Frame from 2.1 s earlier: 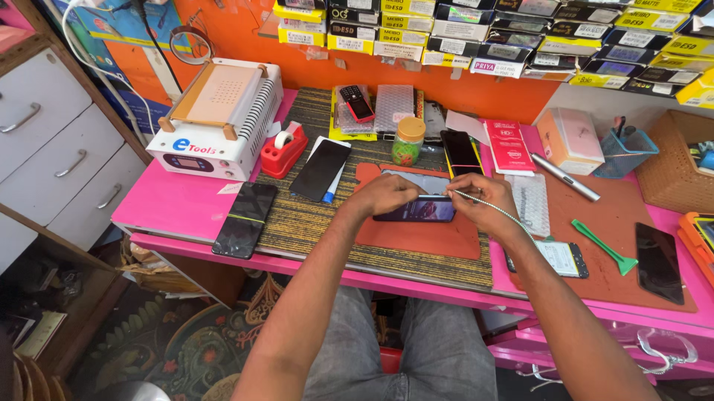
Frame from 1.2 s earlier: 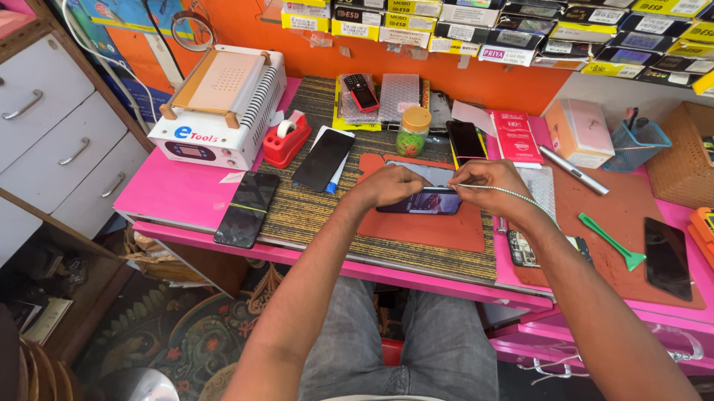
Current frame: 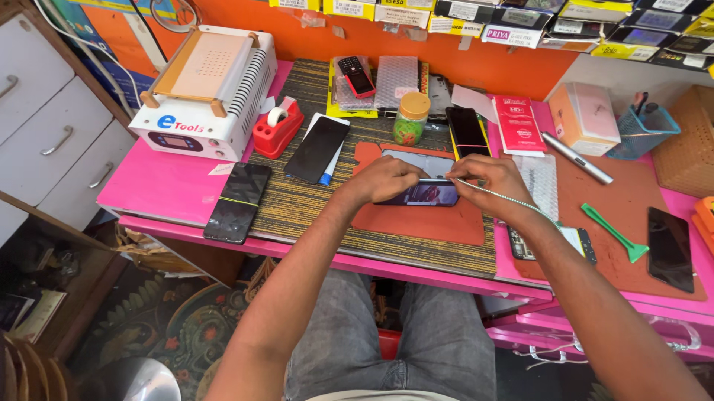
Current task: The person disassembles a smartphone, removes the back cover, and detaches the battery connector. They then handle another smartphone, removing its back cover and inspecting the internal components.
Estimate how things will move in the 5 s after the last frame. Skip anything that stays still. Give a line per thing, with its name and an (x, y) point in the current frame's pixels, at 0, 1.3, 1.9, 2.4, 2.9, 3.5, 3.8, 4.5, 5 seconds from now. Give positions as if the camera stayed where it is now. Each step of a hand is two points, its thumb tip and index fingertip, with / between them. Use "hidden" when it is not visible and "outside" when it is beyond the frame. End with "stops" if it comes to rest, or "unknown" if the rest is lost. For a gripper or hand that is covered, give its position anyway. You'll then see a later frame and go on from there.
smartphone with back cover removed: (421, 193) (423, 192) (421, 195) (441, 183) (437, 182) (436, 183) (436, 183) (436, 184) (425, 201)
braided charging cable: (527, 206) (528, 201) (528, 206) (537, 227) (540, 251) (534, 260) (535, 261) (536, 265) (618, 336)
left hand: (415, 178)/(427, 180) (418, 178)/(428, 180) (419, 182)/(427, 182) (438, 190)/(444, 175) (442, 177)/(420, 144) (443, 180)/(418, 144) (444, 180)/(419, 143) (445, 183)/(420, 146) (403, 157)/(438, 151)
right hand: (457, 185)/(452, 175) (456, 179)/(455, 174) (454, 185)/(451, 179) (487, 179)/(493, 170) (465, 165)/(474, 161) (455, 169)/(464, 165) (456, 168)/(465, 165) (453, 171)/(459, 166) (655, 230)/(600, 187)

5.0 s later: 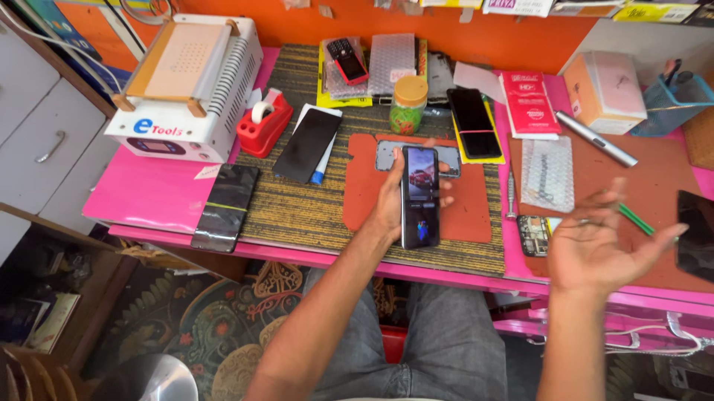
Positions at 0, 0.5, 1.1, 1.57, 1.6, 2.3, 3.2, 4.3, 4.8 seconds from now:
smartphone with back cover removed: (421, 196) (437, 187) (451, 184) (453, 186) (453, 185) (463, 181) (464, 191) (460, 191) (458, 194)
left hand: (394, 150)/(434, 139) (406, 144)/(437, 149) (420, 150)/(421, 156) (411, 139)/(417, 149) (409, 137)/(415, 147) (405, 151)/(397, 157) (438, 147)/(442, 152) (433, 147)/(434, 153) (427, 152)/(435, 156)
right hand: (681, 224)/(616, 174) (447, 185)/(443, 174) (461, 178)/(455, 170) (463, 178)/(456, 169) (463, 178)/(457, 169) (476, 176)/(470, 169) (473, 187)/(466, 171) (466, 187)/(463, 171) (466, 190)/(462, 173)

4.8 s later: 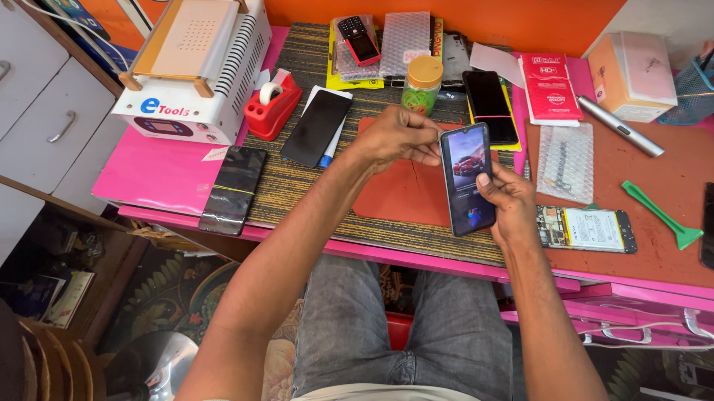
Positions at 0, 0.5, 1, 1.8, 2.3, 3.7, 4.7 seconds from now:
smartphone with back cover removed: (469, 178) (464, 178) (464, 176) (457, 201) (456, 199) (442, 181) (428, 165)
left hand: (437, 134)/(445, 138) (434, 133)/(435, 140) (436, 128)/(438, 139) (469, 189)/(492, 165) (472, 197)/(487, 151) (459, 171)/(463, 148) (441, 145)/(437, 130)
right hand: (477, 175)/(474, 157) (471, 174)/(469, 155) (473, 171)/(470, 157) (500, 170)/(521, 146) (486, 172)/(513, 146) (453, 142)/(478, 136) (436, 162)/(456, 152)

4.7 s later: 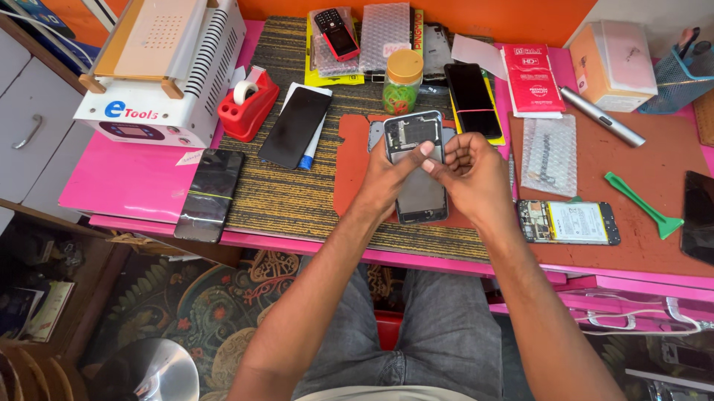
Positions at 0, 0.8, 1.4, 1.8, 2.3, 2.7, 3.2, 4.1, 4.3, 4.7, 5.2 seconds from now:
smartphone with back cover removed: (416, 167) (410, 160) (413, 151) (432, 171) (438, 142) stops
left hand: (429, 146)/(424, 130) (412, 130)/(405, 103) (349, 121)/(404, 112) (425, 173)/(436, 148) (451, 166)/(437, 103) (450, 165)/(431, 101) (457, 169)/(434, 107) (447, 184)/(437, 104) stops
right hand: (424, 163)/(445, 152) (422, 186)/(440, 181) (446, 166)/(458, 155) (474, 151)/(469, 144) (468, 118)/(466, 88) (462, 129)/(465, 89) (474, 119)/(475, 97) (484, 137)/(480, 118) (482, 135)/(480, 115) (480, 129)/(472, 112) (475, 138)/(469, 118)

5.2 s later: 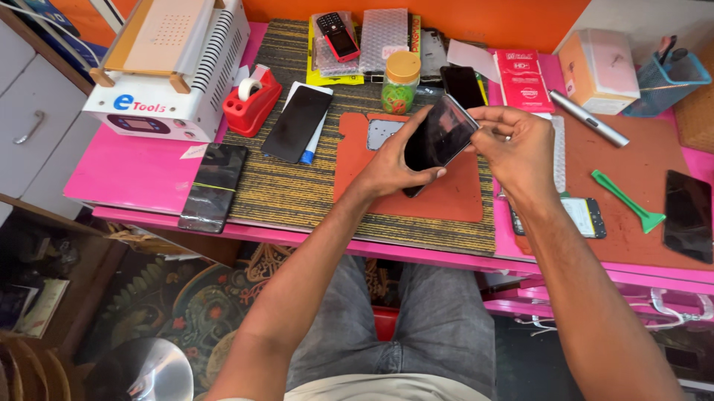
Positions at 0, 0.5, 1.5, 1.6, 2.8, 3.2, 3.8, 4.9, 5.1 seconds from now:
smartphone with back cover removed: (438, 141) (427, 153) (440, 169) (442, 172) (453, 182) (446, 174) (479, 219) (414, 153) (421, 152)
small silver precision screwdriver: (512, 179) (512, 179) (512, 179) (512, 179) (512, 179) (512, 179) hidden (501, 164) (522, 153)
left hand: (443, 176)/(432, 103) (401, 144)/(447, 153) (391, 156)/(506, 161) (392, 158)/(509, 165) (401, 172)/(518, 179) (402, 159)/(488, 173) (416, 215)/(444, 234) (380, 100)/(441, 103) (387, 97)/(442, 92)
right hand: (471, 134)/(465, 116) (465, 117)/(464, 96) (503, 126)/(506, 101) (509, 126)/(511, 106) (532, 130)/(529, 112) (504, 136)/(510, 113) (546, 175)/(543, 156) (499, 174)/(513, 166) (523, 158)/(530, 152)

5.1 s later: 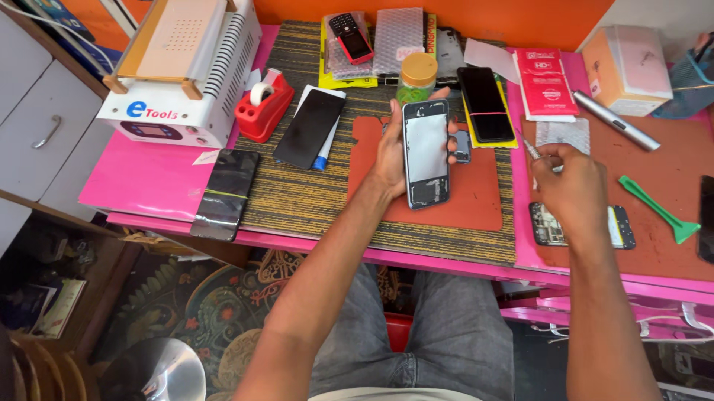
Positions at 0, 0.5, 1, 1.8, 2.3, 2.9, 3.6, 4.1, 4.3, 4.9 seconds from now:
small silver precision screwdriver: (533, 151) (460, 139) (451, 132) (452, 131) (448, 125) (457, 126) (472, 129) (465, 126) (468, 127) (480, 128)
left hand: (389, 99)/(447, 91) (390, 101)/(440, 85) (387, 99)/(438, 82) (388, 100)/(439, 82) (388, 103)/(436, 79) (405, 100)/(444, 79) (410, 98)/(453, 79) (415, 97)/(458, 81) stops
right hand: (535, 157)/(543, 150) (449, 137)/(451, 121) (440, 131)/(443, 120) (442, 132)/(443, 122) (435, 125)/(456, 130) (448, 135)/(458, 116) (463, 143)/(484, 101) (467, 127)/(484, 119) stops

